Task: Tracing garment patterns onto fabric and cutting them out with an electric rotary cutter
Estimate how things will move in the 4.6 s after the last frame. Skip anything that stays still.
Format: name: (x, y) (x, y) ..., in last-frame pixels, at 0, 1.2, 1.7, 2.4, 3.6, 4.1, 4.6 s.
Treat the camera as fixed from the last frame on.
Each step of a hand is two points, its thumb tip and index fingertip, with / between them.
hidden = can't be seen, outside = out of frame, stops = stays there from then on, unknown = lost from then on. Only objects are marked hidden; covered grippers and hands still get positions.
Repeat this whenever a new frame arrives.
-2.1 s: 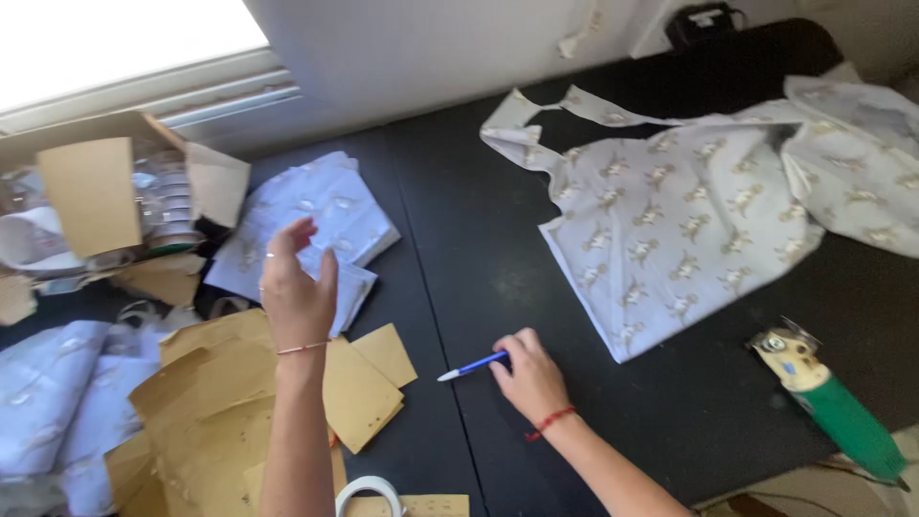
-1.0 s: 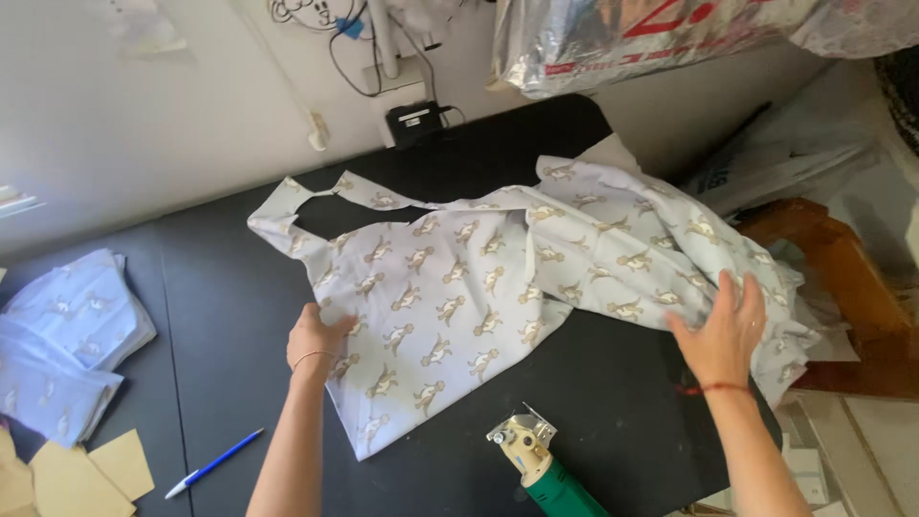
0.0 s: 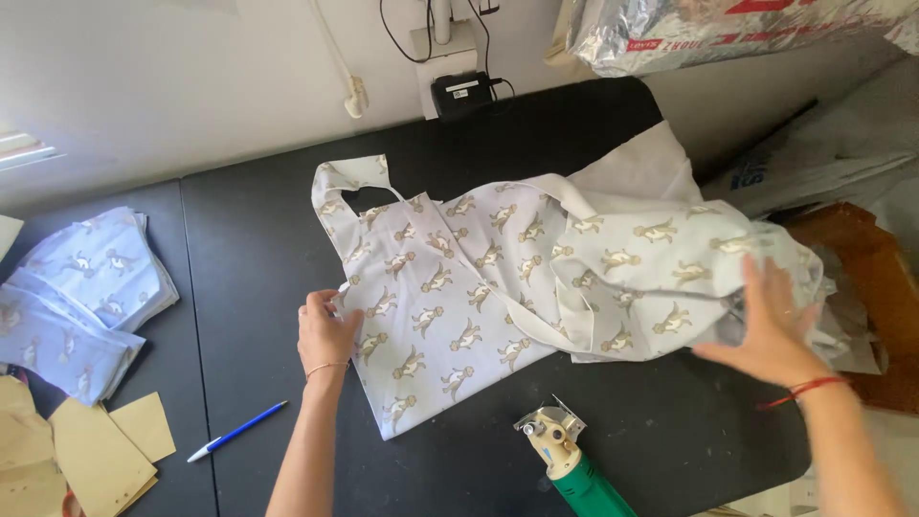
large dinosaur-print fabric: (538, 273) (587, 253) (398, 136) (463, 259) (454, 262) (381, 253) (497, 291)
green electric rotary cutter: (572, 464) (572, 464) (572, 464) (576, 476) (695, 464) stops
left hand: (356, 314)/(336, 297) (300, 293)/(300, 294) outside (351, 373)/(319, 327) (212, 328)/(204, 346) outside outside

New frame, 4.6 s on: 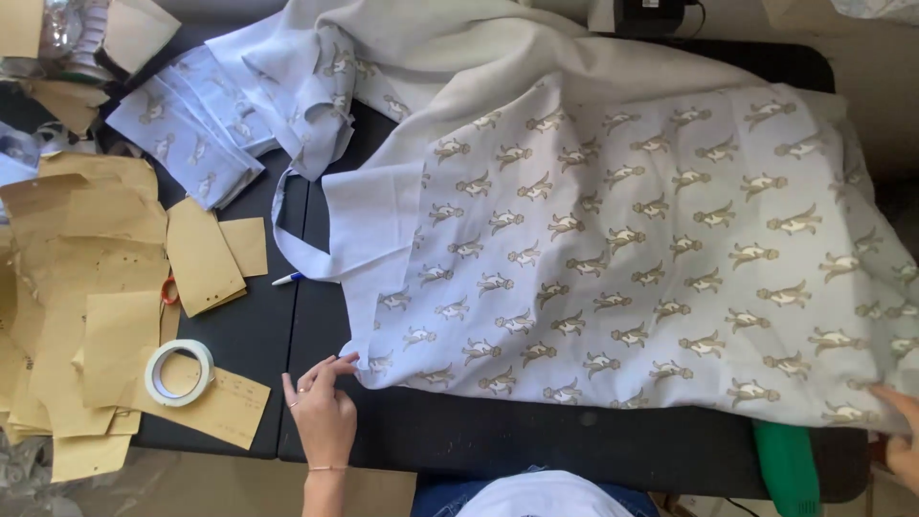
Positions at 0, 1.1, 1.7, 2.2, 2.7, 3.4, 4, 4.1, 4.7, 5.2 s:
blue and white pen: (290, 279) (290, 279) (290, 279) (290, 279) (290, 279) (290, 279) (290, 279) (290, 279) (243, 279) (142, 330)
large dinosaur-print fabric: (603, 230) (611, 133) (594, 247) (588, 268) (579, 281) (549, 195) stops
stack of brown paper patterns: (79, 302) (79, 302) (79, 302) (79, 302) (79, 302) (79, 302) (79, 302) (79, 302) (79, 302) (31, 311)
left hand: (332, 393)/(352, 378) (256, 44)/(252, 65) (318, 375)/(326, 366) (357, 355)/(348, 364) (342, 411)/(338, 413) (394, 383)/(408, 372) (355, 413)/(323, 389) (332, 426)/(308, 404) (7, 418)/outside (11, 374)/outside

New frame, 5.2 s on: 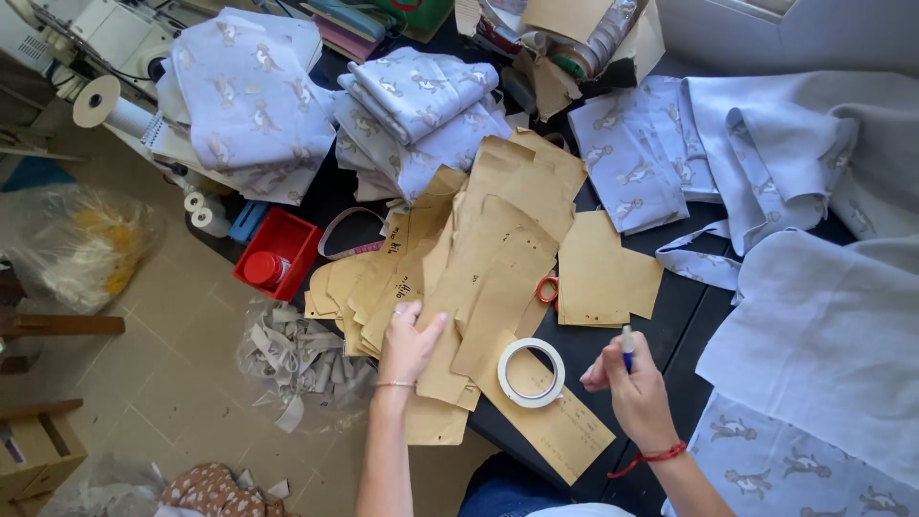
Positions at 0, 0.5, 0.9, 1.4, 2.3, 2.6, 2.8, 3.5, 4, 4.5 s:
blue and white pen: (627, 352) (622, 365) (618, 356) (610, 355) (609, 356) (606, 354) (604, 355) (601, 362) (606, 374) (602, 377)
stack of brown paper patterns: (474, 266) (548, 299) (543, 304) (536, 301) (532, 302) (531, 303) (527, 302) (544, 302) (548, 307) (549, 318)
left hand: (446, 317)/(425, 321) (554, 437)/(522, 336) (461, 364)/(468, 323) (524, 391)/(523, 327) (488, 354)/(495, 338) (468, 346)/(471, 325) (498, 359)/(489, 333) (492, 375)/(488, 328) (425, 299)/(428, 284) (490, 338)/(488, 337)
right hand: (608, 347)/(606, 361) (581, 354)/(593, 334) (578, 360)/(589, 333) (571, 356)/(586, 322) (573, 357)/(586, 324) (572, 355)/(584, 321) (571, 357)/(583, 322) (589, 346)/(582, 336) (574, 364)/(595, 374) (577, 360)/(582, 356)

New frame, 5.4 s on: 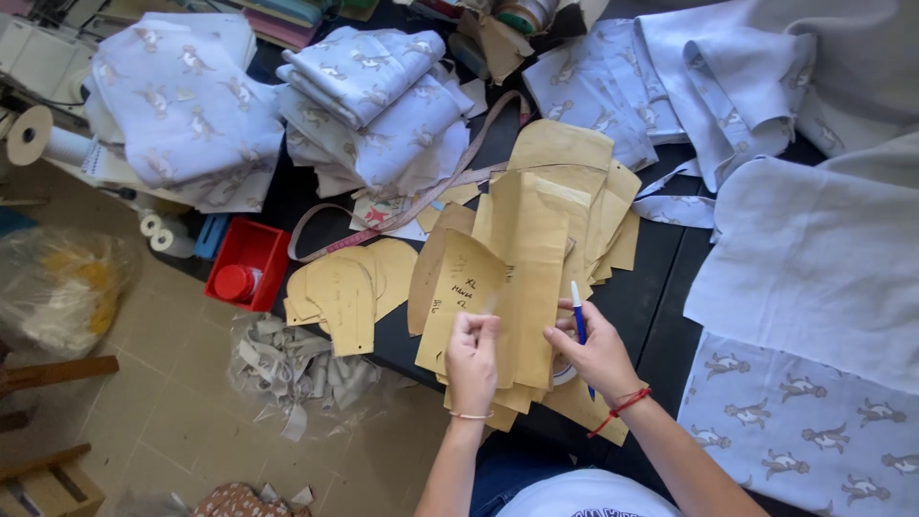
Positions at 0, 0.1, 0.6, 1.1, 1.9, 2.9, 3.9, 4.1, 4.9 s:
blue and white pen: (582, 330) (577, 325) (880, 509) outside outside outside outside outside outside
large dinosaur-print fabric: (804, 266) (804, 266) (804, 266) (804, 266) outside outside outside stops
paper pattern marked 2XL DEL: hidden hidden (836, 381) (859, 466) outside outside (886, 463) (882, 485) (865, 474)
paper pattern marked ESP 2XL: (514, 273) (476, 273) (462, 245) stops
left hand: (490, 317)/(491, 323) (464, 318)/(464, 321) (511, 356)/(474, 334) (707, 437)/(700, 407) (704, 432)/(694, 409) (707, 459)/(682, 447) (761, 435)/(726, 398) (746, 443)/(708, 399) (728, 423)/(736, 399)
right hand: (545, 330)/(555, 302) (549, 331)/(556, 308) (897, 484)/(869, 457) outside/(912, 515) outside outside outside outside outside

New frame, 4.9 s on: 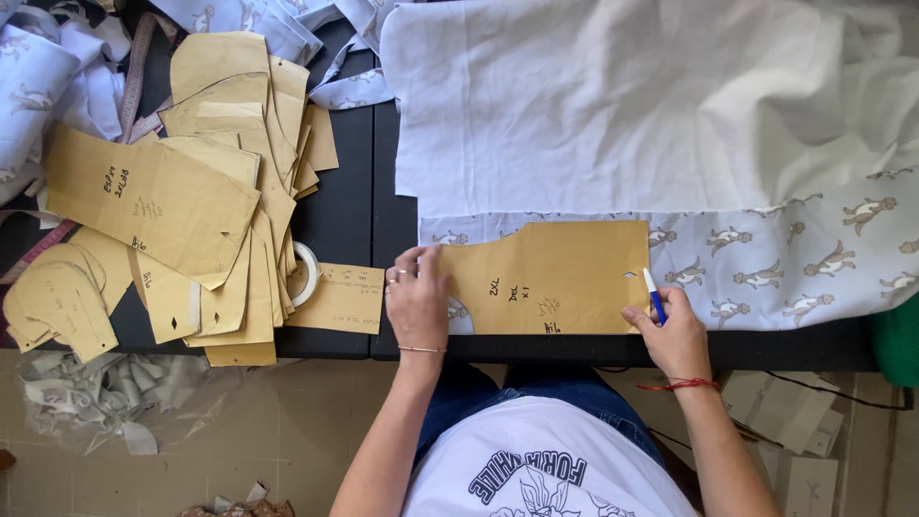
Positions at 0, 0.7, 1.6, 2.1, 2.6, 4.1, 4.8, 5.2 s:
blue and white pen: (655, 299) (666, 288) (464, 214) (501, 239) (589, 218) (520, 338) (431, 308) (383, 297)
left hand: (449, 278)/(441, 255) (523, 319)/(505, 262) (519, 317)/(500, 272) (525, 321)/(504, 265) (525, 319)/(507, 260) (400, 280)/(420, 274) (267, 246)/(254, 233) (123, 201)/(114, 186)
right hand: (625, 308)/(652, 300) (655, 270)/(635, 277) (445, 224)/(446, 221) (483, 242)/(478, 238) (568, 214)/(568, 216) (495, 330)/(486, 325) (405, 300)/(394, 290) (357, 292)/(351, 277)

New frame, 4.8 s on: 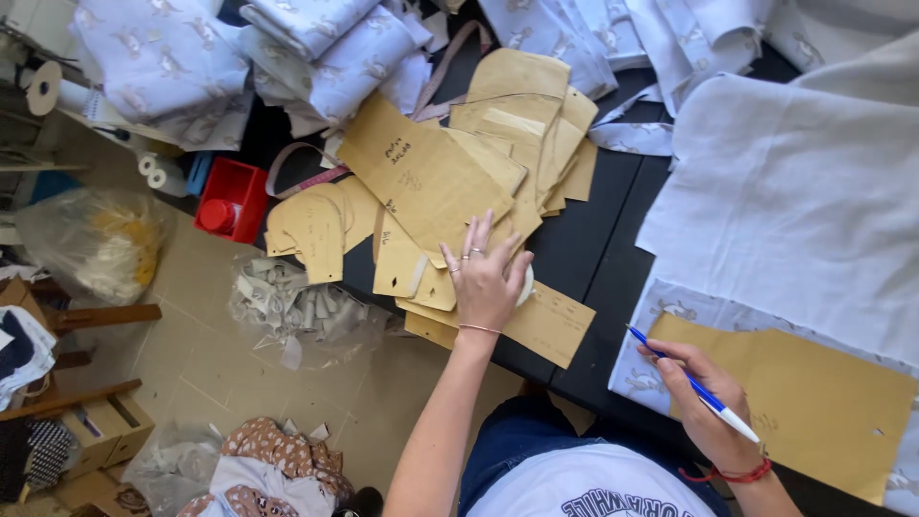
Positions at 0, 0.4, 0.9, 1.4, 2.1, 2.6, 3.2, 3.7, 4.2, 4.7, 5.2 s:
blue and white pen: (692, 383) (641, 351) (683, 367) (707, 278) (695, 340) (609, 338) outside outside outside outside outside
pink and white measuring tape: (445, 79) (445, 79) (454, 55) outside (613, 311) (562, 260) (718, 280) (701, 306) (720, 309) (730, 308) (730, 309)
left hand: (525, 256)/(514, 239) (425, 176)/(424, 162) (455, 97)/(451, 82) outside (576, 273)/(605, 281) (427, 69)/(422, 73) (918, 369)/outside (898, 438)/(896, 428) (894, 433)/(911, 434) outside (916, 440)/outside
right hand: (663, 364)/(647, 347) (614, 335)/(604, 317) (659, 345)/(654, 328) (672, 268)/(671, 233) (671, 323)/(644, 301) (577, 333)/(567, 297) outside outside outside outside outside

